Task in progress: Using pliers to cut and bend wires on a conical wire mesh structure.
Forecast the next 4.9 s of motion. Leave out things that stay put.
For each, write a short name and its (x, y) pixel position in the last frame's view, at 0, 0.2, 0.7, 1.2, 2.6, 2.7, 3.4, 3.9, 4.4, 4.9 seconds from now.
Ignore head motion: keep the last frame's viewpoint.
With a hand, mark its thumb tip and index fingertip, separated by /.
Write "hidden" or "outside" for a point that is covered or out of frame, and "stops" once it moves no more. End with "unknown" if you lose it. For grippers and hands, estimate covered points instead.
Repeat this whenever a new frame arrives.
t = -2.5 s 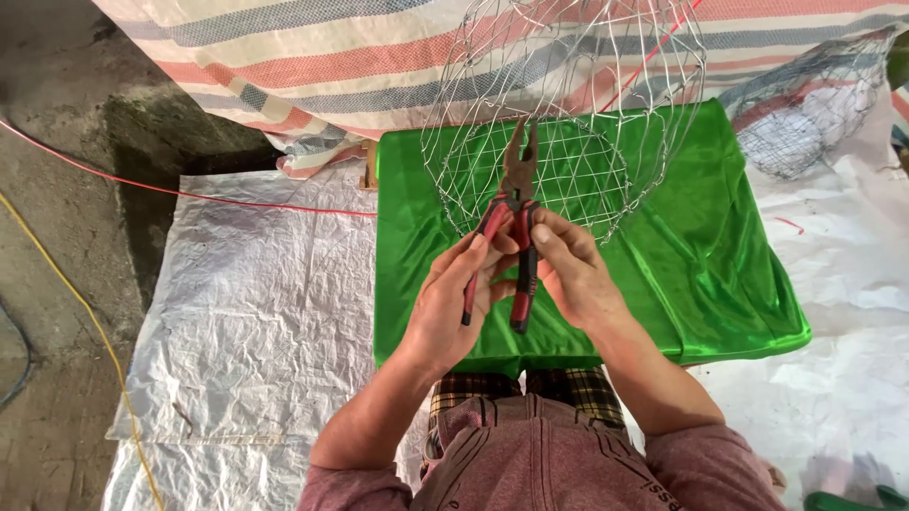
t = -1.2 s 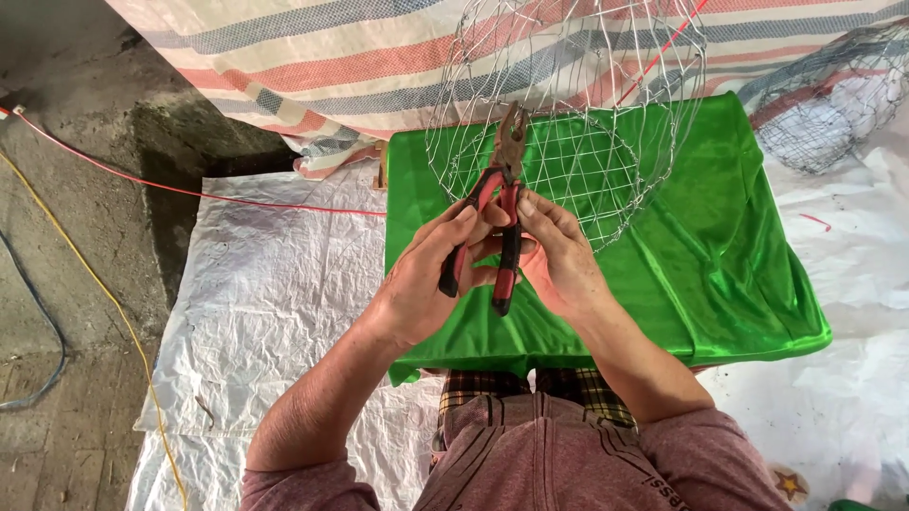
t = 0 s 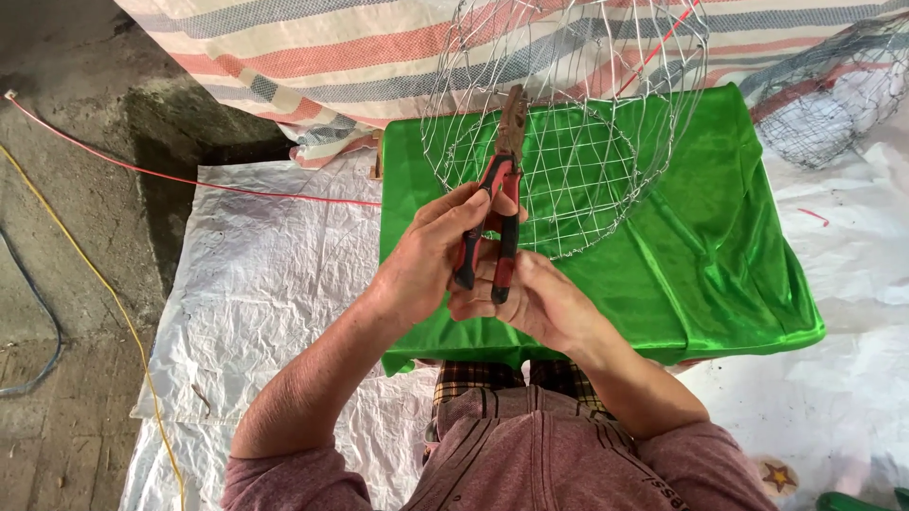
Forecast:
red and black pliers: (501, 182) (505, 182) (503, 189) (507, 186) (497, 185) (500, 192) (488, 253) (497, 260) (496, 270) (483, 302)
left hand: (477, 197)/(499, 205) (488, 203)/(509, 208) (480, 198)/(492, 203) (443, 182)/(468, 180) (428, 230)/(458, 231) (416, 228)/(449, 231) (460, 259)/(475, 249) (427, 237)/(458, 230) (436, 156)/(427, 141) (432, 155)/(418, 134)
right hand: (524, 259)/(477, 263) (543, 229)/(472, 236) (523, 212)/(459, 229) (518, 206)/(460, 204) (524, 198)/(446, 197) (526, 209)/(443, 200) (489, 279)/(457, 288) (504, 300)/(460, 306) (487, 320)/(460, 324) (477, 336)/(464, 306)

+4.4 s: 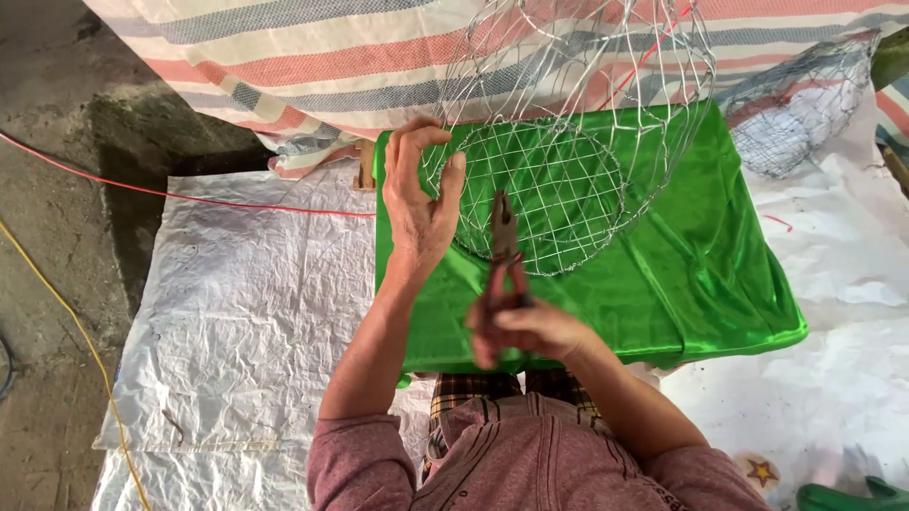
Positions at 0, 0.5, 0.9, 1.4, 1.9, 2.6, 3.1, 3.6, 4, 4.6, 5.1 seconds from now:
red and black pliers: (506, 270) (490, 302) (581, 262) (579, 221) (571, 213) (582, 210) (583, 235) (498, 291) (486, 321) (467, 334) (466, 330)
conical wire mesh basket: (568, 118) (568, 118) (577, 120) (588, 109) (589, 102) (593, 101) (566, 150) stops
left hand: (461, 153)/(451, 138) (450, 153)/(438, 131) (545, 146)/(510, 100) (544, 139)/(510, 100) (536, 143)/(526, 153) (529, 147)/(526, 157) (498, 244)/(503, 238) (516, 337)/(507, 351) (500, 354)/(493, 375) (478, 365)/(487, 349) (474, 358)/(485, 343)
right hand: (499, 319)/(469, 324) (486, 336)/(469, 306) (564, 310)/(543, 264) (559, 257)/(539, 215) (596, 234)/(534, 217) (606, 227)/(544, 206) (573, 267)/(549, 234) (497, 321)/(483, 297) (488, 348)/(484, 341) (493, 469)/(479, 489) (586, 355)/(575, 350)

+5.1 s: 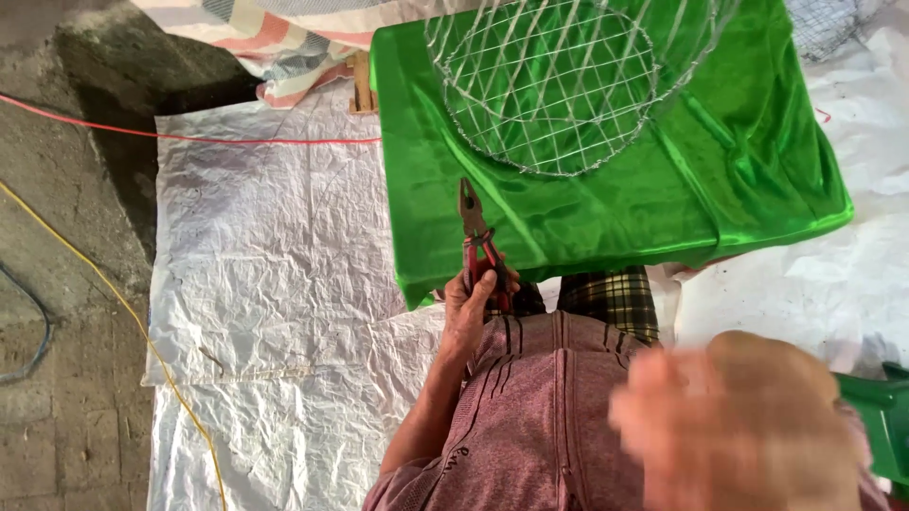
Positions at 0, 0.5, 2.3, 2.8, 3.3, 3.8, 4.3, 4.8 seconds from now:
red and black pliers: (479, 246) (479, 247) (454, 246) (487, 251) (532, 265) (561, 252) (606, 242) (590, 261)
left hand: (489, 273)/(499, 258) (490, 276)/(497, 259) (468, 275)/(471, 259) (497, 286)/(505, 275) (532, 299)/(543, 289) (565, 281)/(578, 285) (590, 282)/(583, 292) (530, 221)/(522, 213)
right hand: (611, 252)/(598, 249) (592, 250)/(583, 226) unknown

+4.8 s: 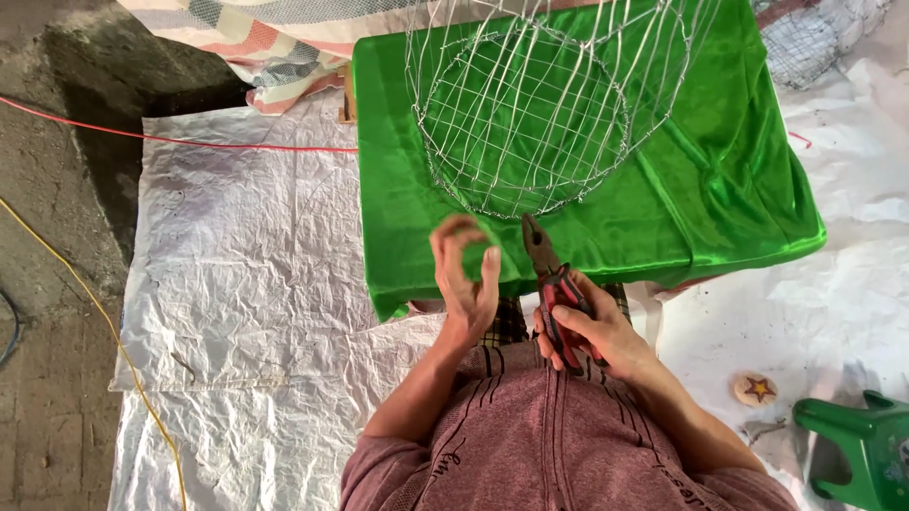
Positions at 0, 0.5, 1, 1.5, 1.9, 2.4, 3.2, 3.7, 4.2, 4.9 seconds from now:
red and black pliers: (555, 287) (554, 274) (543, 261) (545, 261) (547, 257) (553, 251) (554, 249) (557, 256) (534, 277) (577, 268)
left hand: (496, 245)/(489, 236) (543, 321)/(529, 337) (532, 311)/(534, 328) (532, 311)/(532, 332) (530, 305)/(533, 329) (457, 215)/(450, 193) (500, 207)/(480, 167) (500, 207)/(480, 166) (504, 208)/(491, 170) (494, 208)/(488, 180)
right hand: (552, 306)/(540, 295) (554, 294)/(549, 289) (557, 280)/(544, 268) (559, 281)/(551, 267) (561, 274)/(542, 255) (568, 262)/(525, 245) (543, 264)/(524, 238) (553, 282)/(529, 251) (523, 287)/(508, 285) (568, 285)/(559, 258)

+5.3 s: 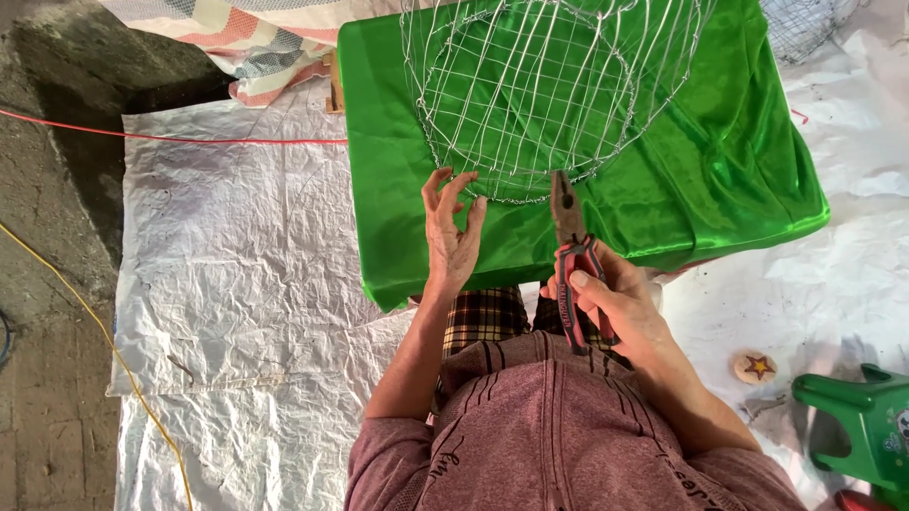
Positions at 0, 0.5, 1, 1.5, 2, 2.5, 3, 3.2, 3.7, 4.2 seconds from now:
red and black pliers: (575, 255) (570, 259) (561, 251) (552, 251) (556, 251) (556, 250) (561, 258) (546, 260) (532, 262) (514, 271)
left hand: (480, 197)/(474, 174) (564, 310)/(565, 318) (546, 298)/(558, 307) (541, 302)/(550, 315) (474, 169)/(456, 130) (482, 170)/(472, 138) (474, 166)/(456, 136) (471, 201)/(455, 171) (506, 292)/(497, 268) (518, 301)/(524, 322)
right hand: (574, 273)/(561, 251) (566, 268)/(557, 254) (565, 275)/(552, 246) (550, 258)/(525, 239) (574, 269)/(523, 263) (561, 274)/(523, 261) (557, 297)/(521, 259) (545, 301)/(510, 264) (531, 285)/(513, 271) (512, 284)/(495, 255)

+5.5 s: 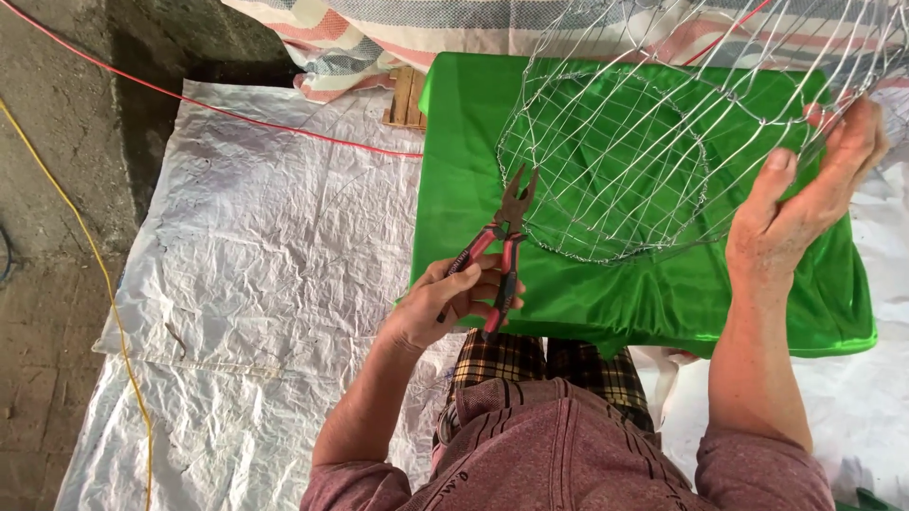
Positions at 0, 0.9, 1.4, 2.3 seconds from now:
red and black pliers: (500, 238) (523, 241) stops
left hand: (476, 271)/(510, 263) (521, 275)/(541, 267) (520, 272)/(543, 254) (518, 270)/(543, 247)

